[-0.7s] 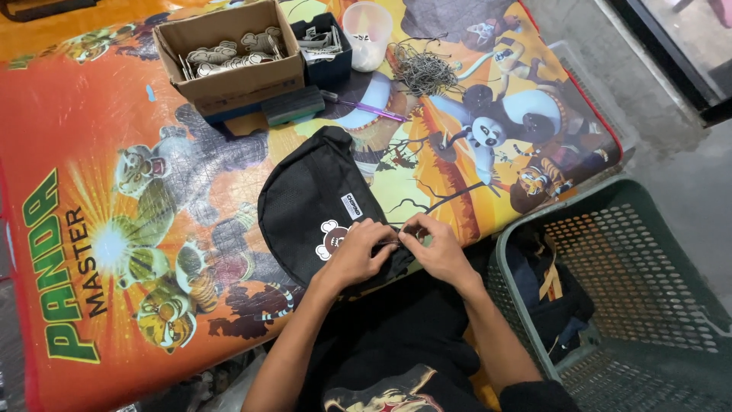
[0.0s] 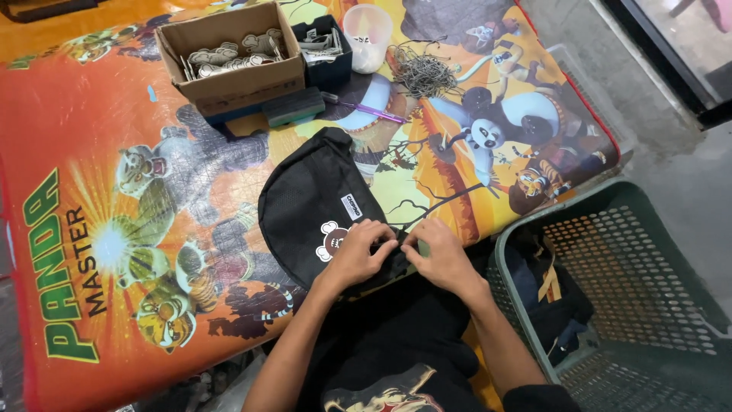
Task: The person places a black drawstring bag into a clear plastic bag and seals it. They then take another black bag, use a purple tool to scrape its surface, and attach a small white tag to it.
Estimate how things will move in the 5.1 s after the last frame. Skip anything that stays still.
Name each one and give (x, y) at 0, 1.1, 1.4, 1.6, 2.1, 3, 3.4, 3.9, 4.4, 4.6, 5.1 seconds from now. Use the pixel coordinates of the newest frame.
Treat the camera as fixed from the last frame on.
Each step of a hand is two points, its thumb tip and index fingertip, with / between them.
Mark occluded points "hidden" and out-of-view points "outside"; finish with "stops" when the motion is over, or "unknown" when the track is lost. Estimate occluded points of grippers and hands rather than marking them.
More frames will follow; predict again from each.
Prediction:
left hand: (395, 246)/(391, 246) (390, 239)/(387, 236) (390, 239)/(385, 236) (389, 239)/(380, 231) (387, 241)/(384, 242) (383, 236)/(381, 238) (377, 229)/(373, 239) (381, 233)/(379, 238) stops
right hand: (404, 249)/(408, 248) (393, 236)/(390, 230) (394, 238)/(390, 235) (394, 242)/(390, 237) (396, 232)/(390, 234) (387, 233)/(392, 235) (391, 230)/(395, 235) (388, 233)/(391, 241) (391, 228)/(392, 238) (385, 235)/(387, 235) (385, 229)/(385, 234)

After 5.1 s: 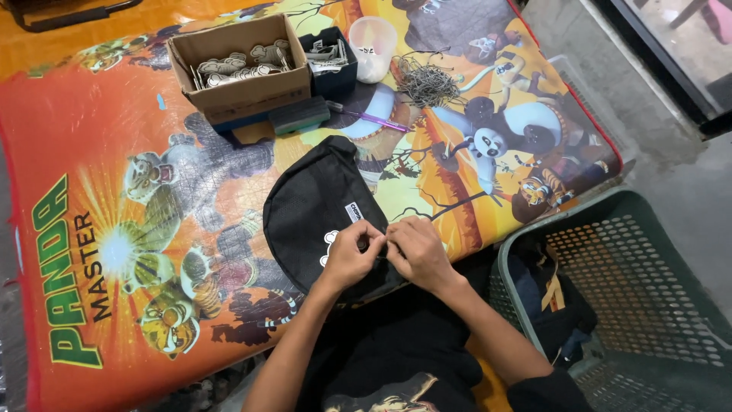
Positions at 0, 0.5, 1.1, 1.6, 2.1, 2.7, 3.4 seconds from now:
black waist bag: (329, 221) (329, 221) (329, 221) (329, 221) (323, 229) (388, 202) (438, 169)
bear-shaped tag with string: (335, 248) (337, 249) (337, 249) (334, 249) (333, 255) (369, 199) (424, 141)
left hand: (384, 240)/(380, 244) (383, 240)/(382, 246) (383, 239)/(379, 246) (382, 240)/(378, 247) (395, 308)/(398, 303) (328, 269)/(325, 243) (358, 243)/(354, 213)
right hand: (387, 236)/(387, 240) (385, 237)/(390, 236) (390, 235)/(389, 239) (394, 244)/(396, 246) (307, 203)/(289, 174) (446, 215)/(457, 194) (456, 210)/(474, 208)

